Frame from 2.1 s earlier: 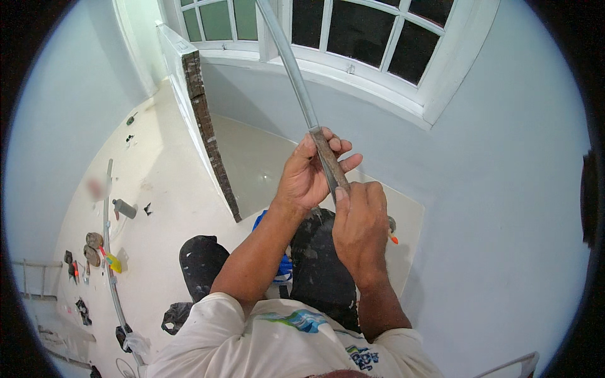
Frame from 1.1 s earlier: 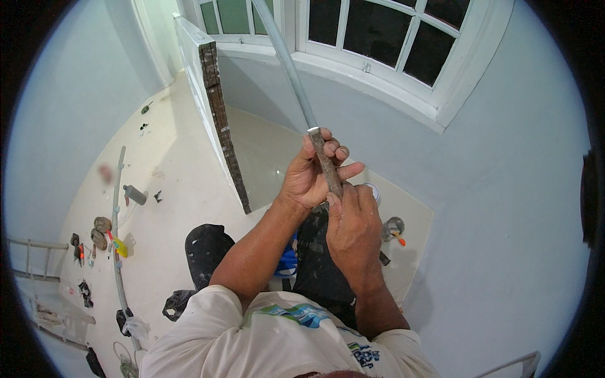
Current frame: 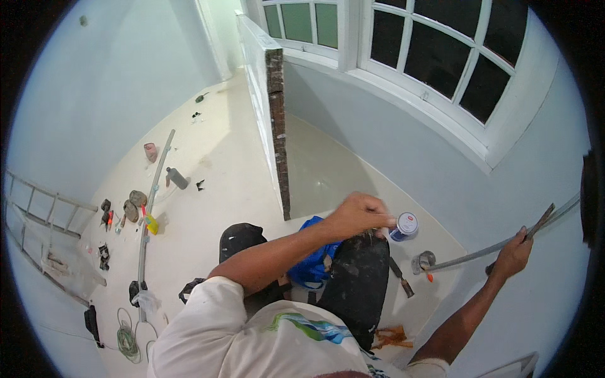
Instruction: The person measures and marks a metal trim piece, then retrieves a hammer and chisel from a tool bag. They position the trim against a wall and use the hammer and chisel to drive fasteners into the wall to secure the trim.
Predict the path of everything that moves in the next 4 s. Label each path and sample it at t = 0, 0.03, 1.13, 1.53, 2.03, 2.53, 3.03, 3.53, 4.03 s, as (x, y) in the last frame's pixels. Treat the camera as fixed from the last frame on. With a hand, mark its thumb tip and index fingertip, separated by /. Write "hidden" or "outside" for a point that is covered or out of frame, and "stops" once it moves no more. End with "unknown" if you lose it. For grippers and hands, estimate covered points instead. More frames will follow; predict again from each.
long grey metal trim strip: (506, 245) (509, 247) (494, 242) (493, 242) (512, 225) stops
chisel with a brown wooden handle: (529, 234) (532, 238) (519, 230) (522, 229) (445, 233) (386, 208) (279, 63) (289, 54) (298, 46)
claw hammer with orange and black handle: hidden hidden (407, 245) (407, 245) (407, 245) (396, 237) (390, 232) (385, 229) (427, 198)
left hand: (398, 223)/(393, 225) (390, 223)/(385, 226) (302, 219)/(302, 220) (298, 213)/(299, 212) (392, 260)/(417, 245) (389, 221)/(395, 201) (303, 29)/(299, 35) (331, 31)/(306, 47) (335, 47)/(310, 62)
right hand: (523, 229)/(525, 232) (525, 232)/(527, 235) (519, 225)/(519, 233) (520, 223)/(521, 229) (457, 218)/(441, 216) (393, 209)/(383, 211) (362, 234)/(364, 236) (382, 244)/(384, 247) (418, 204)/(414, 197)

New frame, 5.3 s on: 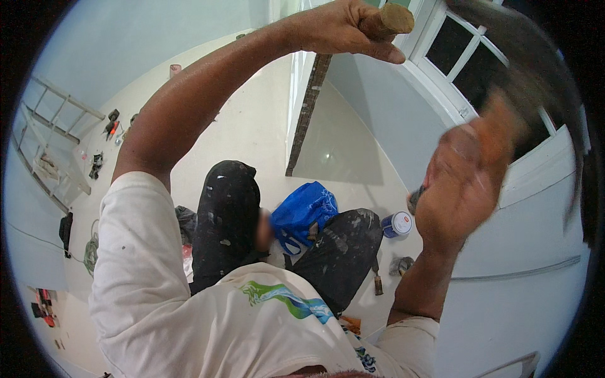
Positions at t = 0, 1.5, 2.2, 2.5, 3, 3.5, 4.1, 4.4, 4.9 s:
claw hammer with orange and black handle: (493, 137) (487, 76) (482, 42) (468, 46) (460, 61) (438, 54) (442, 66) (456, 64) (504, 134)
left hand: (398, 57)/(358, 42) outside/(367, 6) outside outside/(361, 5) (391, 4)/(363, 12) (387, 5)/(362, 12) (385, 5)/(359, 15) (391, 14)/(367, 21) (392, 4)/(361, 12)
right hand: (448, 128)/(451, 117) outside/(477, 23) unknown

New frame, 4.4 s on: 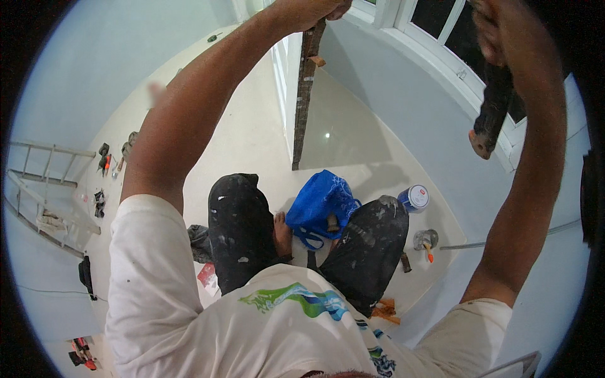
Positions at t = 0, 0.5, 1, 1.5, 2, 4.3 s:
chisel with a brown wooden handle: hidden hidden outside (378, 5) outside hidden
claw hammer with orange and black handle: (497, 59) (531, 122) (538, 158) (486, 122) (508, 95) (514, 40)
left hand: outside outside (406, 19)/(369, 22) (403, 35)/(370, 34) outside/(361, 6) outside

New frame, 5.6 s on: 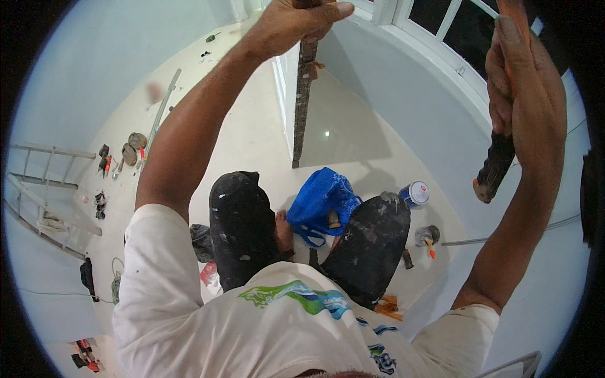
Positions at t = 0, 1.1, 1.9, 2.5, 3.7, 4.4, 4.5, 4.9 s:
chisel with a brown wooden handle: (304, 3) (229, 69) (287, 54) (328, 167) (350, 155) (345, 150) stops
claw hammer with orange and black handle: (512, 80) (334, 87) (377, 104) (424, 146) (404, 230) (354, 246) (354, 237) (358, 241)
left hand: (350, 9)/(314, 15) (263, 53)/(256, 71) (310, 65)/(298, 60) (334, 169)/(335, 159) (343, 164)/(347, 151) (341, 164)/(344, 147) (340, 161)/(345, 147) (346, 158)/(344, 145)
right hand: (501, 41)/(496, 69) (318, 69)/(318, 74) (366, 89)/(364, 89) (417, 124)/(408, 130) (395, 221)/(393, 222) (326, 233)/(333, 230) stops

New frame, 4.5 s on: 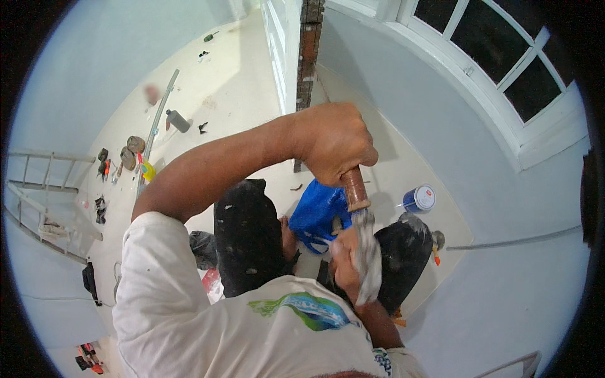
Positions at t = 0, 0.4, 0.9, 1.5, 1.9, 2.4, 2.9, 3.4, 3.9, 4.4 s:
claw hammer with orange and black handle: (357, 253) (362, 258) (370, 264) (368, 270) (365, 266) (358, 249) (362, 249) (370, 255) (368, 262) (351, 251)
left hand: (343, 175)/(349, 159) (350, 171)/(349, 157) (354, 182)/(354, 169) (356, 180)/(352, 165) (356, 177)/(351, 161) (353, 172)/(348, 157) (353, 171)/(350, 155) (355, 174)/(352, 160) (352, 170)/(348, 159) (343, 175)/(338, 160)
right hand: (334, 250)/(337, 245) (332, 246)/(336, 248) (339, 249)/(344, 246) (348, 252)/(345, 256) (334, 252)/(341, 250) (331, 239)/(338, 235) (337, 232)/(342, 236) (341, 242)/(344, 244) (337, 247)/(341, 245) (330, 242)/(337, 240)

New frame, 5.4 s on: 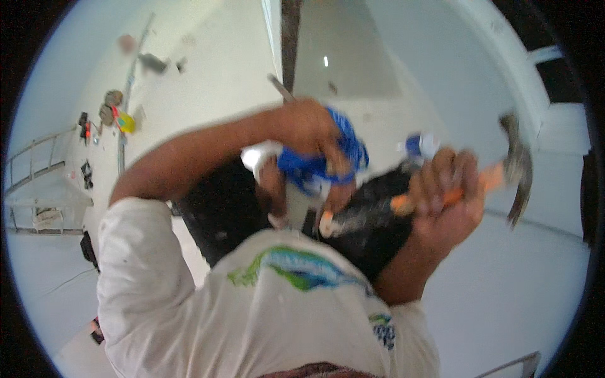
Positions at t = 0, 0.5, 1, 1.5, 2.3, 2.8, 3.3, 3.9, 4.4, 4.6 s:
chisel with a brown wooden handle: (320, 140) (306, 155) (319, 117) (314, 109) (312, 114) (308, 112) (311, 105) (311, 110) (316, 111) (320, 117)
claw hammer with orange and black handle: (440, 197) (417, 175) (452, 169) (361, 144) (379, 141) (383, 143) stops
blue tool bag: (326, 156) (326, 156) (329, 135) (324, 133) (348, 116) (345, 120) (349, 116) (351, 120) (365, 125) (367, 129)
left hand: (326, 155)/(321, 144) (310, 165)/(309, 157) (320, 122)/(325, 109) (314, 114)/(324, 102) (312, 117)/(318, 100) (302, 123)/(323, 102) (304, 119)/(319, 95) (306, 124)/(318, 95) (308, 123)/(321, 94) (312, 131)/(324, 99)
right hand: (479, 169)/(461, 184) (446, 138)/(440, 146) (459, 124)/(448, 120) (335, 141)/(355, 124) (370, 121)/(381, 122) (379, 131)/(383, 131) (354, 137)/(358, 133) (358, 144)/(361, 139) (359, 146)/(363, 140) (364, 154)/(369, 149)

